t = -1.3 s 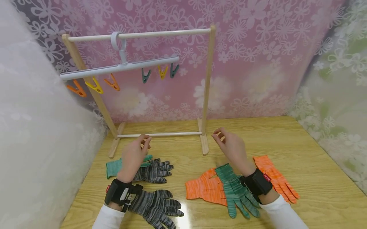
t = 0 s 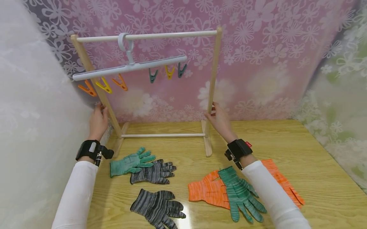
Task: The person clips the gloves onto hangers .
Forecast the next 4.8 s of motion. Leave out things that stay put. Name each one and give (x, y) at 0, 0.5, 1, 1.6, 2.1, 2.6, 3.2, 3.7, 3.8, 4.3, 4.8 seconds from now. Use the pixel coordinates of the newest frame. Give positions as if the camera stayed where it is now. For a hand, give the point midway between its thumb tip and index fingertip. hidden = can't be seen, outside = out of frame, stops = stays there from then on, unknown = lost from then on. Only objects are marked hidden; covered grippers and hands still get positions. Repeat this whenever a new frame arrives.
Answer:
wooden rack with white rails: (158, 93) (157, 93) (157, 93) (163, 92) (173, 92) (178, 92) (188, 92) (194, 93) (196, 93) (203, 93) (208, 93)
pale blue hanger with colored clips: (132, 67) (130, 67) (132, 68) (137, 68) (149, 69) (155, 68) (167, 68) (173, 68) (175, 68) (183, 68) (189, 68)
left hand: (108, 105) (109, 102) (109, 103) (114, 104) (124, 105) (130, 105) (139, 107) (144, 108) (145, 108) (151, 107) (155, 107)
right hand: (210, 107) (208, 112) (208, 113) (214, 112) (223, 113) (229, 113) (239, 113) (243, 113) (245, 114) (252, 115) (255, 114)

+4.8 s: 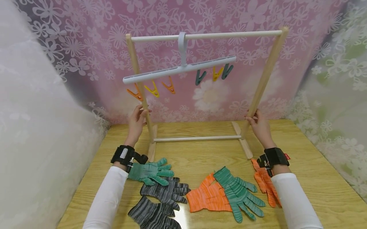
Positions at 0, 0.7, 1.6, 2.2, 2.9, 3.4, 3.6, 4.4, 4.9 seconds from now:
left hand: (150, 108) (151, 109) (151, 109) (148, 110) (134, 108) (130, 124) (127, 133) (135, 148) (137, 161)
right hand: (249, 114) (251, 115) (251, 116) (257, 109) (217, 84) (148, 96) (140, 99) (138, 95) (137, 98)

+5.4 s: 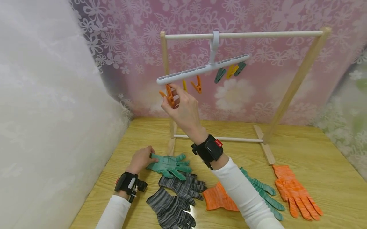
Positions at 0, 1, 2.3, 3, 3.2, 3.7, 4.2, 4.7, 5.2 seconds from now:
green knit glove: (169, 165) (162, 143) (169, 124) (166, 127) (166, 128) (166, 128) (168, 128) (169, 127) (169, 125)
left hand: (158, 158) (161, 131) (166, 103) (163, 108) (164, 109) (163, 109) (166, 110) (170, 112) (168, 109)
right hand: (168, 92) (166, 92) (161, 92) (160, 89) stops

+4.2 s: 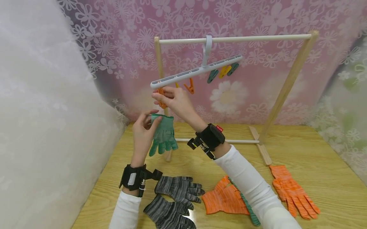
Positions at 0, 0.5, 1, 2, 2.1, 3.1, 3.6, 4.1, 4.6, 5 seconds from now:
green knit glove: (164, 132) (165, 131) (166, 129) (167, 127) (168, 127) (168, 124) (168, 124) (169, 124) (168, 126) (173, 128)
left hand: (162, 114) (166, 116) (164, 112) (163, 109) (162, 109) (161, 105) (162, 105) (163, 105) (164, 106) (167, 107)
right hand: (156, 95) (156, 94) (156, 93) (157, 91) (157, 91) (158, 90) (159, 92) (159, 94) (167, 97) (191, 91)

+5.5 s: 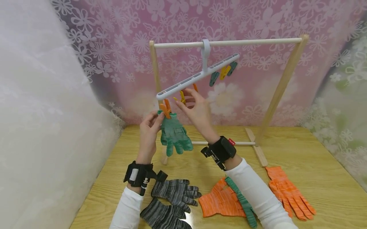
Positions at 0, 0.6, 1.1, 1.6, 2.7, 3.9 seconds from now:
black and gray striped glove: (176, 191) (176, 191) (176, 191) (176, 191) (181, 184) (193, 172)
black and gray striped glove: (166, 216) (166, 216) (166, 216) (166, 216) (171, 215) (180, 195)
left hand: (167, 113) (170, 118) (163, 128) (153, 143) (171, 199) (183, 179)

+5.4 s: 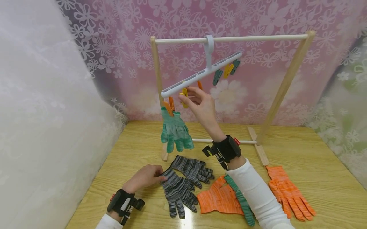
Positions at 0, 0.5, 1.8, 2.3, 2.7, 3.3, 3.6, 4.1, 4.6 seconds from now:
black and gray striped glove: (178, 190) (169, 180) (168, 150) (188, 125) (190, 123) (191, 120) (193, 119) stops
left hand: (167, 178) (167, 163) (172, 124) (175, 116) (177, 115) (182, 109) (183, 107) (183, 106) (182, 102)

